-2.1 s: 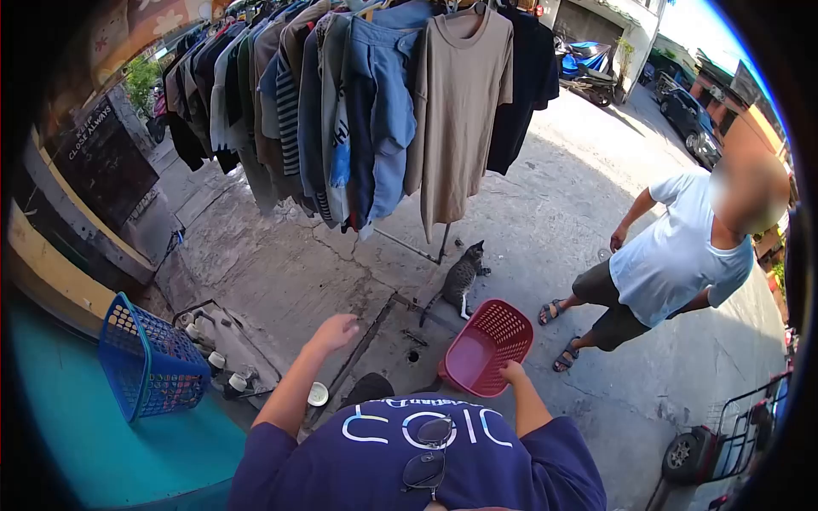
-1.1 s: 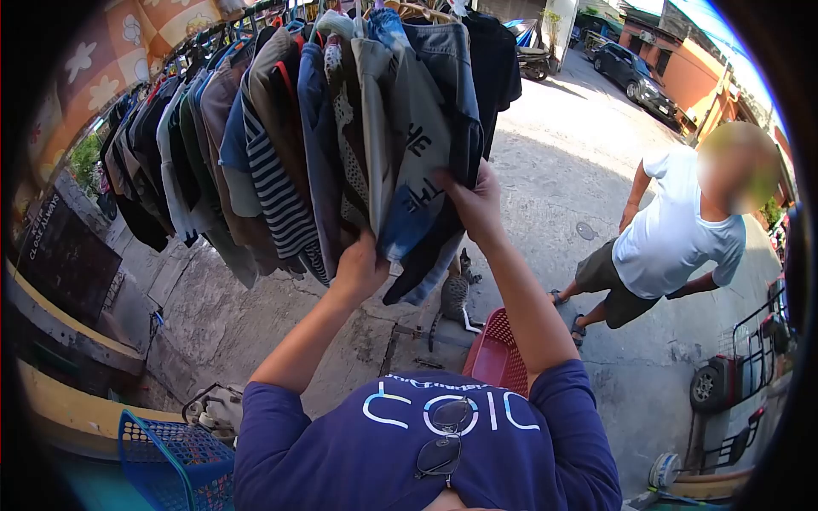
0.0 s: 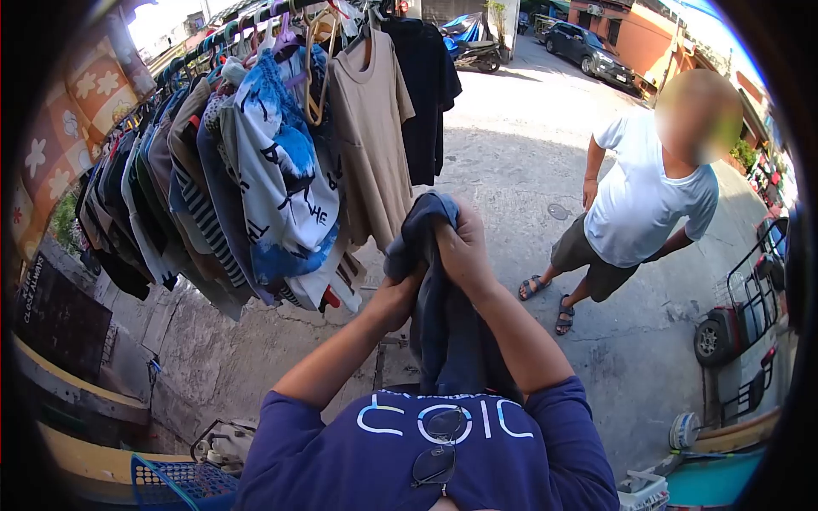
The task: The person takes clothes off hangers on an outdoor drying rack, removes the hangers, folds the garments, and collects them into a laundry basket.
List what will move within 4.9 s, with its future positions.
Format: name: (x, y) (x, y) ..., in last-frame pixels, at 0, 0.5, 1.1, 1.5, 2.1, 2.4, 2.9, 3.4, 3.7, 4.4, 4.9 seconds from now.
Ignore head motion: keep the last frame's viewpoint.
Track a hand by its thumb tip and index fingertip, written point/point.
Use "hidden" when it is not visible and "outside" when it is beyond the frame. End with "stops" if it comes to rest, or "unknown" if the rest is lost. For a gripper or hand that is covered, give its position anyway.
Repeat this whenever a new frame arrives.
blue-grey shorts: (444, 287) (390, 296) (393, 339) (409, 353) (544, 360) (558, 363) (540, 349) (528, 353) (529, 363) (561, 384) (575, 383)
yellow plastic hanger: (317, 66) (317, 66) (317, 66) (317, 66) (301, 60) (312, 168) (337, 286) (405, 365) (412, 343) (477, 323) (460, 326)
left hand: (422, 264)/(423, 246) (402, 273)/(410, 258) (388, 296)/(387, 281) (269, 76)/(247, 47) (276, 61)/(273, 57) (297, 83)/(296, 81) (322, 304)/(329, 298) (396, 367)/(377, 385) (399, 373)/(393, 363) (433, 343)/(445, 345) (456, 364)/(460, 352)
right hand: (429, 211)/(422, 214) (424, 271)/(422, 236) (386, 303)/(385, 290) (442, 321)/(435, 313) (586, 321)/(574, 342) (597, 322)/(586, 341) (581, 316)/(575, 324) (564, 317)/(562, 311) (570, 326)/(565, 324) (596, 352)/(599, 344) (622, 353)/(618, 344)

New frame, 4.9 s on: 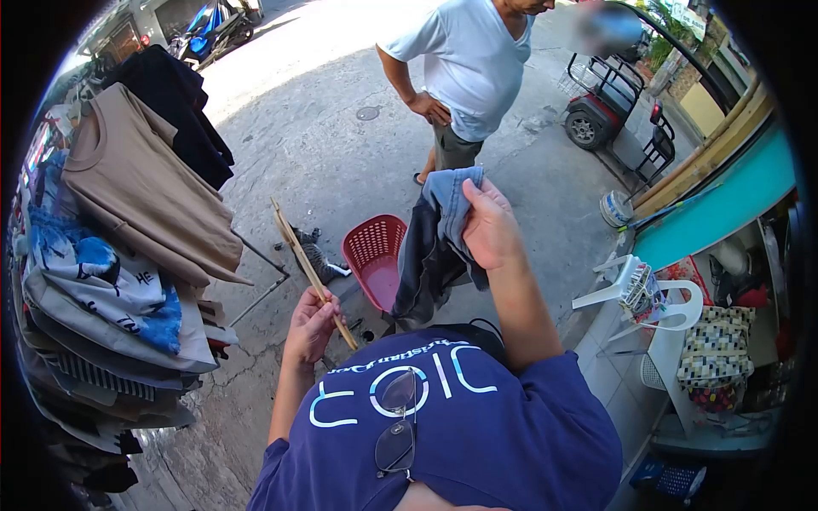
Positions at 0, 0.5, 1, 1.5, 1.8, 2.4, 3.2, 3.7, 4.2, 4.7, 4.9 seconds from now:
blue-grey shorts: (435, 240) (395, 231) (373, 218) (377, 233) (385, 233) (366, 246) (372, 260) (394, 223) (413, 250) (403, 251) (382, 254)
yellow plastic hanger: (311, 272) (325, 148) (236, 143) (252, 201) (260, 217) (298, 232) (310, 267) (249, 236) (218, 184) (149, 169) (154, 177)
left hand: (331, 306)/(327, 294) (381, 191)/(362, 189) (270, 161)/(266, 157) (269, 206)/(272, 202) (276, 226)/(278, 224) (329, 245)/(337, 244) (322, 316)/(320, 307) (238, 325)/(233, 317) (171, 276)/(168, 267) (181, 273)/(175, 263) (186, 284)/(170, 264)
right hand: (467, 180)/(456, 175) (388, 202)/(377, 203) (421, 228)/(432, 223) (442, 196)/(450, 191) (438, 183)/(452, 177) (389, 203)/(382, 222) (377, 258)/(373, 247) (410, 206)/(403, 197) (432, 201)/(414, 203) (402, 211)/(407, 209) (372, 226)/(392, 202)

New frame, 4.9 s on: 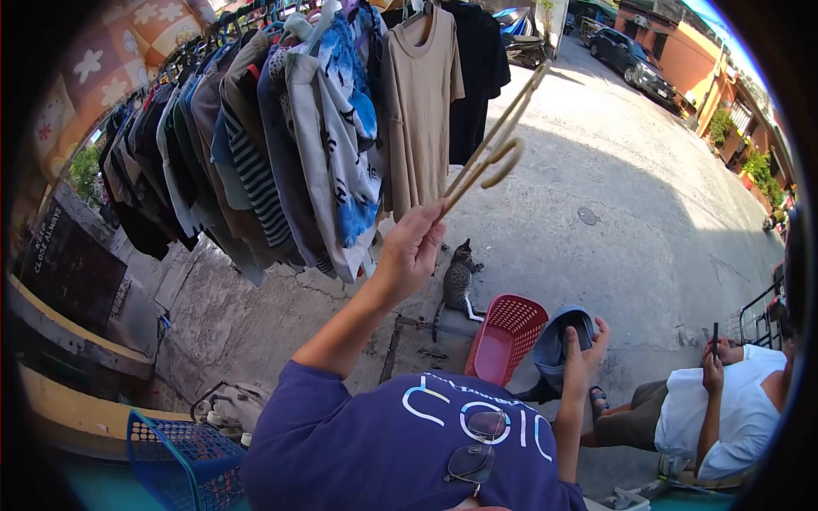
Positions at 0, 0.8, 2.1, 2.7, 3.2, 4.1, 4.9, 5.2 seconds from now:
blue-grey shorts: (560, 347) (458, 340) (439, 352) (480, 371) (508, 380) (514, 364) stops
yellow plastic hanger: (496, 138) (489, 308) (470, 323) (518, 347) (545, 355) (555, 346) (560, 350) (558, 343)
tan T-shirt on hanger: (422, 105) (422, 105) (422, 105) (422, 105) (430, 125) (485, 96) (464, 103) (464, 103)
blue and white printed top on hanger: (350, 128) (350, 128) (350, 128) (349, 136) (369, 55) stops
left hand: (445, 232)/(450, 206) (223, 91)/(219, 89) (208, 225)/(190, 208) (342, 52)/(332, 45) (428, 48)/(416, 36) (422, 15)/(414, 11) (393, 131)/(376, 92) (349, 157)/(340, 139)
right hand: (576, 326)/(596, 321) (488, 314)/(484, 313) (466, 326)/(464, 326) (512, 352)/(510, 350) (541, 363)/(540, 361) (545, 355)/(544, 353) stops

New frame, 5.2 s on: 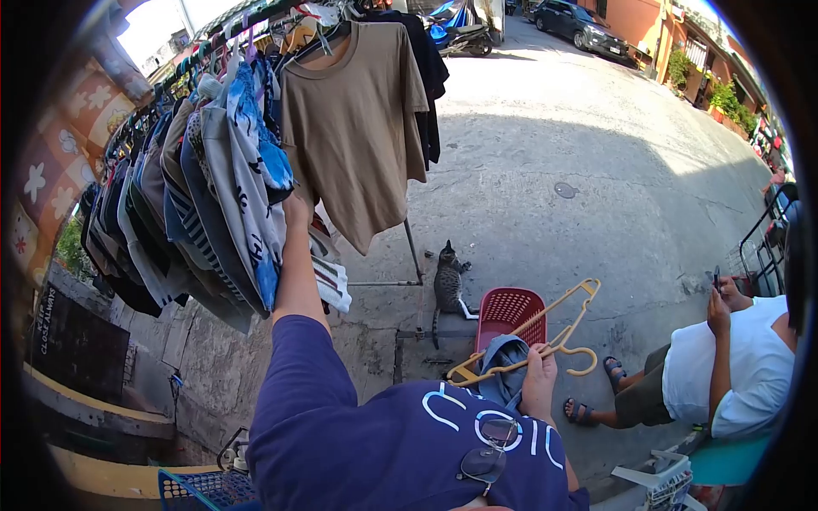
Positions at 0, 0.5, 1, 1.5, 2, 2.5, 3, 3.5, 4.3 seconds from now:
blue-grey shorts: (504, 368) (486, 374) (501, 378) (508, 376) (497, 372) (497, 372) (496, 374) (469, 364) (492, 371)
yellow plastic hanger: (539, 337) (516, 339) (534, 342) (544, 346) (534, 341) (535, 342) (536, 348) (504, 327) (524, 334)
blue and white printed top on hanger: (258, 166) (258, 166) (310, 149) (315, 142) (370, 168) (424, 116) (372, 89) (361, 103) (361, 103)
light beige shorts: (230, 192) (230, 192) (230, 192) (230, 192) (230, 192) (230, 192) (230, 192) (261, 176) (316, 212)
white plastic hanger: (230, 74) (230, 74) (230, 74) (230, 74) (230, 74) (230, 74) (230, 74) (230, 74) (249, 75)
left hand: (302, 194)/(291, 179) (343, 127)/(329, 102) (262, 39)/(269, 44) (267, 68)/(261, 71) (423, 236)/(404, 210) (355, 53)/(352, 53) (322, 57)/(311, 51) (287, 201)/(261, 204) (268, 113)/(244, 99)
right hand: (533, 351)/(531, 349) (511, 349)/(508, 348) (527, 351)/(526, 350) (537, 354)/(534, 352) (525, 348)/(523, 348) (527, 352)/(525, 350) (527, 357)/(524, 356) (494, 339)/(491, 339) (516, 342)/(513, 341)

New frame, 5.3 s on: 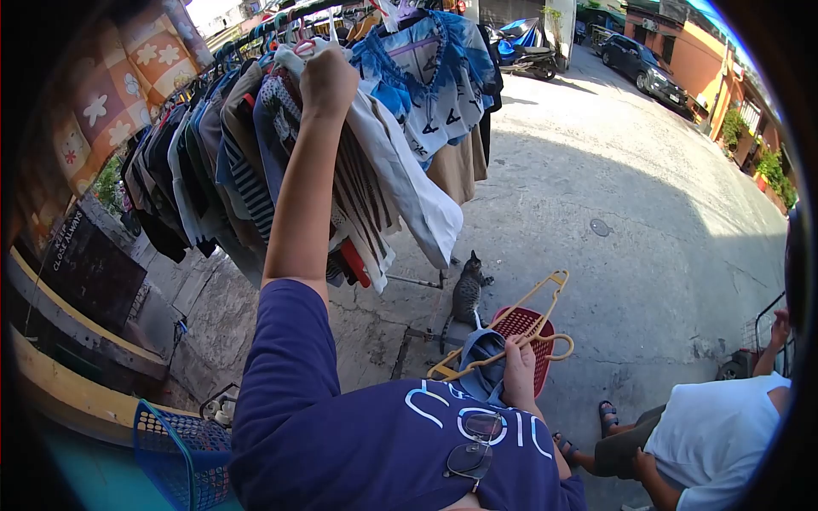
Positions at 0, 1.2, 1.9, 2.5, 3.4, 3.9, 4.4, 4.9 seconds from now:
blue-grey shorts: (482, 364) (484, 363) (490, 369) (483, 366) hidden hidden hidden (558, 420)
yellow plastic hanger: (519, 332) (522, 338) (534, 349) (525, 342) (601, 321) (595, 391) (610, 382) (625, 380)
light beige shorts: (403, 172) (454, 130) (421, 116) (433, 228) (538, 372) (545, 377) (558, 383) (510, 356)
white plastic hanger: (335, 45) (426, 19) (514, 95) stops
left hand: (342, 61)/(338, 57) (337, 75)/(334, 71) (354, 113)/(354, 112) (399, 214)/(404, 214) (496, 358)/(501, 375) (485, 431)/(512, 405) (525, 376)/(540, 381) (519, 286)/(537, 271)
right hand: (509, 341)/(507, 341) (512, 344)/(509, 344) (520, 352)/(518, 351) (509, 350)/(507, 350) (537, 362)/(533, 355) (550, 378)/(544, 367) (551, 374)/(558, 372) (615, 393)/(595, 382)

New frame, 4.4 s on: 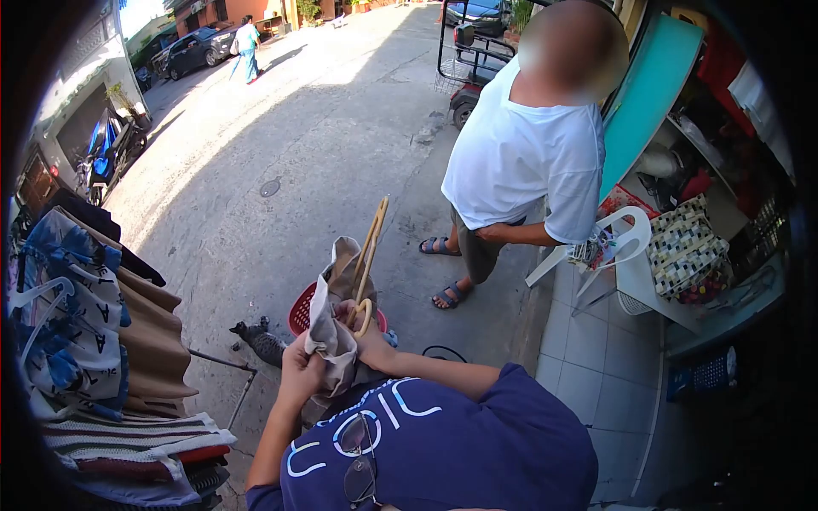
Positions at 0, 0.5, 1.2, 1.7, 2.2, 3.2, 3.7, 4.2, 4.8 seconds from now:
blue-grey shorts: hidden (374, 333) (371, 370) (385, 336) (444, 320) (458, 367) (455, 368) (453, 373) (456, 384)
yellow plastic hanger: (367, 262) (361, 253) (308, 285) (288, 305) (278, 305) (253, 261) (243, 325) (286, 330) (307, 326)
light beige shorts: (332, 326) (276, 376) (341, 379) (319, 365) (312, 360) (294, 348) (300, 324) (322, 309) (335, 305)
left hand: (322, 351)/(331, 338) (233, 329)/(226, 306) (329, 345)/(332, 343) (288, 334)/(290, 345) (275, 334)/(277, 347) (202, 370)/(220, 375) (223, 378)/(233, 386) (254, 383)/(262, 383) (280, 354)/(282, 351)
right hand: (333, 322)/(334, 314) (368, 268)/(352, 284) (327, 352)/(326, 331) (377, 305)/(377, 287) (447, 277)/(440, 265) (364, 302)/(348, 291) (374, 271)/(361, 257) (360, 279)/(351, 254) (368, 290)/(341, 266)

